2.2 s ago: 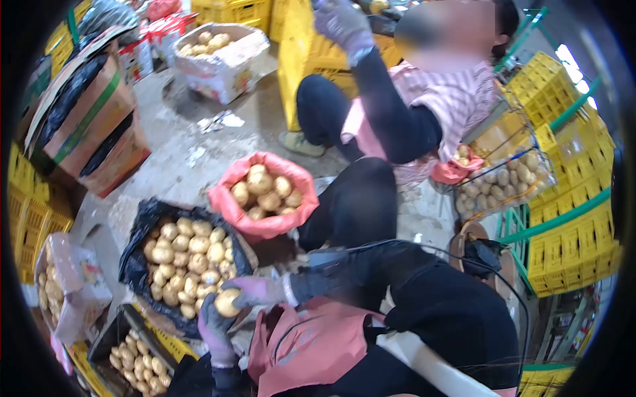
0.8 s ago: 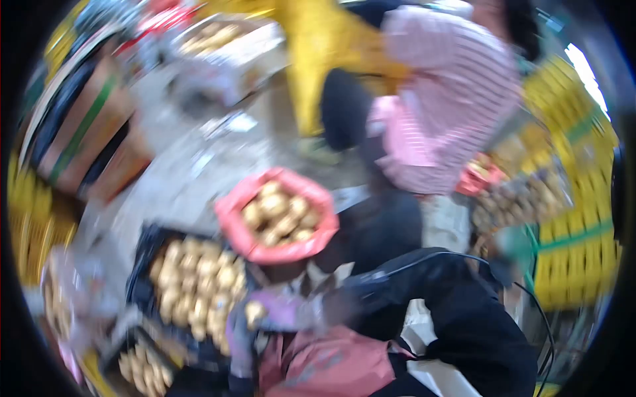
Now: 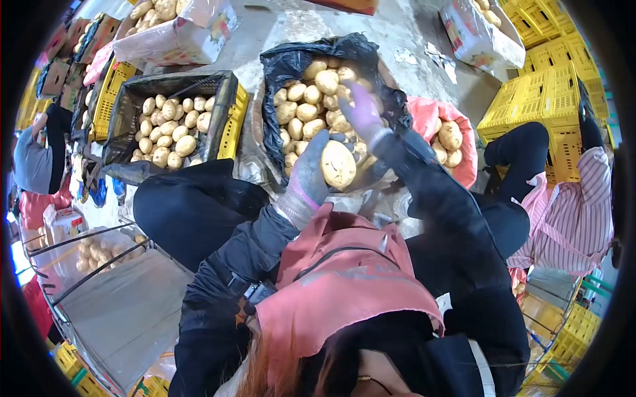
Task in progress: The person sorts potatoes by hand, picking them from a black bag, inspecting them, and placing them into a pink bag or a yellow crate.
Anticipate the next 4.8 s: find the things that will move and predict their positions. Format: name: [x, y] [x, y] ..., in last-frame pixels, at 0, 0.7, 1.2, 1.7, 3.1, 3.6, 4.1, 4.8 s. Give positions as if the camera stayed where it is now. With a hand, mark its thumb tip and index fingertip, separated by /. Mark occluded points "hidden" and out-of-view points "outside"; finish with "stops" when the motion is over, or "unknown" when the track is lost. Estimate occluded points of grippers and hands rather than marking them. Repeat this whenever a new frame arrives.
oval yellow potato: [338, 165] [344, 186] [363, 198] hidden hidden hidden hidden hidden
long pale potato: hidden [387, 141] [385, 151] [157, 119] hidden hidden hidden hidden
rough dirt-speckled potato: hidden hidden hidden hidden hidden [298, 140] [289, 114] [311, 165]
left hand: [335, 148]/[338, 139] [350, 153]/[355, 143] [387, 174]/[374, 133] [150, 127]/[158, 112] [238, 72]/[248, 63] [301, 145]/[294, 110] [292, 107]/[288, 86] [327, 129]/[329, 103]
right hand: [339, 99]/[345, 82] [406, 139]/[380, 129] [403, 168]/[401, 133] [414, 133]/[418, 117] [327, 104]/[326, 88] [344, 95]/[348, 88] [334, 96]/[347, 85] [342, 135]/[343, 101]

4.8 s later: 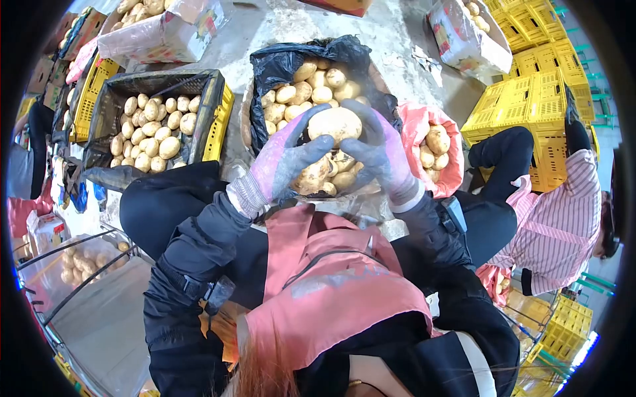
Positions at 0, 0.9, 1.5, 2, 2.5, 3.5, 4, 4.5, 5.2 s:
rough dirt-speckled potato: [311, 175] [241, 106] [310, 180] [315, 189] [283, 153] hidden hidden hidden hidden
large oblong potato: hidden hidden [347, 133] [343, 138] [299, 106] hidden hidden hidden hidden
left hand: [330, 138]/[329, 110] [219, 78]/[233, 74] [327, 136]/[332, 116] [335, 155]/[329, 119] [281, 110]/[292, 101] unknown
right hand: [344, 144]/[343, 108] [341, 114]/[343, 100] [359, 160]/[357, 111] [356, 163]/[357, 121] [356, 130]/[347, 118] [344, 146]/[342, 137] [343, 152]/[340, 145] [342, 174]/[340, 163] [357, 136]/[355, 127]

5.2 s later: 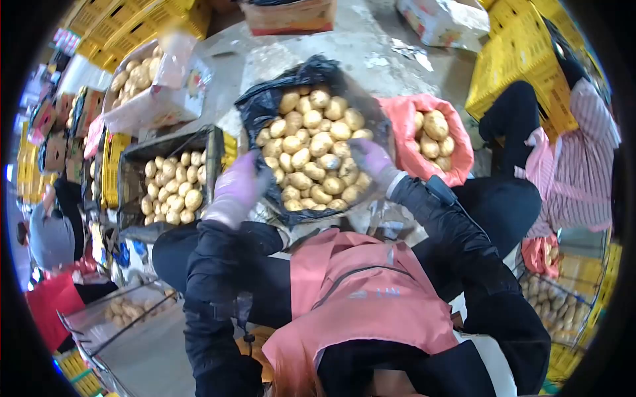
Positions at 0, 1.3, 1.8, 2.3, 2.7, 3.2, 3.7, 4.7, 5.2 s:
round yellow potato: hidden hidden [316, 192] [336, 218] [324, 195] [314, 173] [313, 162] hidden hidden
smooth golden potato: hidden hidden [372, 192] [350, 184] [345, 178] [350, 169] [343, 179] [117, 241] hidden
left hand: [273, 171]/[265, 149] [313, 191]/[307, 170] [320, 182]/[328, 172] [348, 191]/[352, 174] [348, 194]/[332, 156] [320, 186]/[314, 158] [327, 178]/[320, 156] [113, 238]/[109, 232] [102, 186]/[109, 175]
right hand: [352, 152]/[349, 143] [335, 142]/[342, 130] [366, 166]/[348, 156] [367, 172]/[354, 165] [361, 171]/[347, 163] [360, 184]/[352, 147] [365, 162]/[339, 174] [363, 170]/[350, 163] [340, 155]/[334, 149]

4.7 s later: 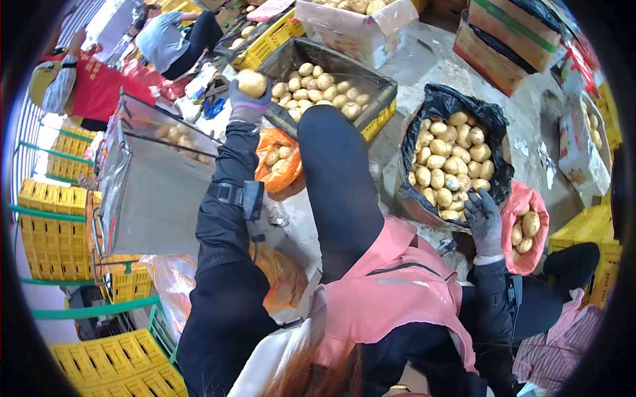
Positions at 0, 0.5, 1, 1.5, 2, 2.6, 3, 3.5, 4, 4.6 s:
oval tan potato: hidden hidden hidden [442, 92] [428, 82] [431, 114] [442, 148] [442, 158] [440, 149] [443, 147]
left hand: [253, 78]/[251, 73] [294, 36]/[304, 36] [448, 95]/[448, 88] [448, 76]/[454, 84] [427, 65]/[434, 74] [434, 95]/[443, 93] [465, 136]/[466, 128] [464, 152]/[464, 125] [465, 131]/[467, 124] [467, 132]/[468, 117]
right hand: [487, 200]/[480, 190] [474, 180]/[472, 173] [438, 138]/[443, 136] [435, 150]/[439, 143] [427, 152]/[433, 146] [447, 143]/[447, 130] [476, 147]/[478, 132] [472, 143]/[471, 140] [470, 141]/[479, 129] [468, 147]/[483, 126]

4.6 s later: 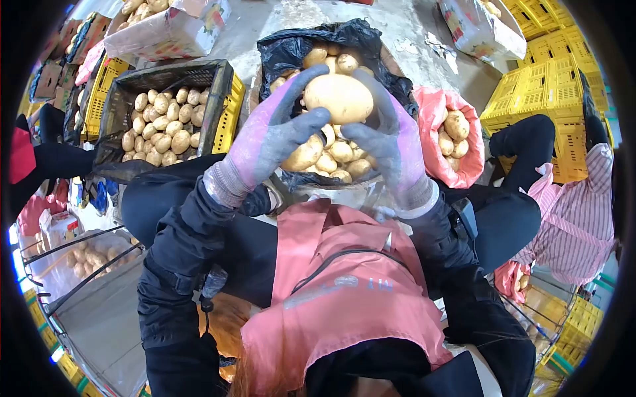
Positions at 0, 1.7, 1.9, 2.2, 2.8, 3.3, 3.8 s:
large smooth oval potato: [339, 99] [225, 105] [146, 115] hidden hidden hidden hidden
roundish tan potato: hidden hidden hidden hidden [319, 118] [345, 122] [330, 123]
left hand: [328, 112]/[325, 76] [198, 92]/[224, 85] [135, 113]/[143, 96] [170, 59]/[187, 50] [327, 120]/[315, 92] [316, 106]/[328, 91] [318, 104]/[325, 85]
right hand: [343, 129]/[355, 76] [259, 167]/[248, 130] [321, 101]/[320, 82] [305, 142]/[299, 131] [318, 142]/[326, 98] [353, 143]/[353, 102] [352, 132]/[335, 102]

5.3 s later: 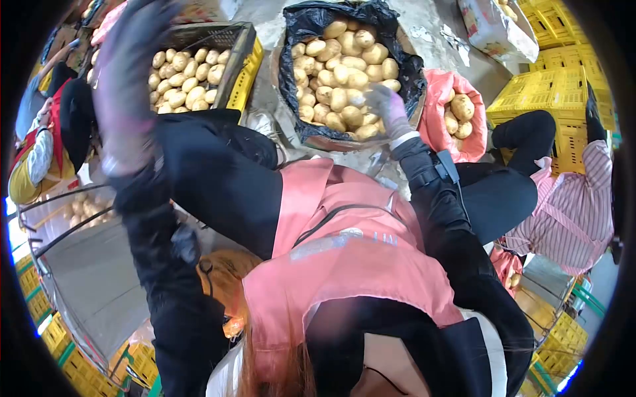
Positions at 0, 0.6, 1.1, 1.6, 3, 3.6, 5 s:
oval brownish potato: hidden hidden [324, 34] [312, 43] [289, 31] [332, 111] hidden
elongated yellow potato: hidden hidden [346, 68] [365, 67] hidden [357, 68] [347, 54]
left hand: [147, 23]/outside [304, 19]/[303, 11] [334, 37]/[330, 28] [314, 23]/[316, 26] [292, 33]/[296, 16] [354, 81]/[355, 68] [320, 48]/[322, 42]
right hand: [375, 92]/[368, 85] [331, 106]/[328, 96] [341, 76]/[343, 72] [384, 62]/[361, 61] [328, 119]/[327, 114] [368, 81]/[369, 50] [347, 77]/[360, 43]

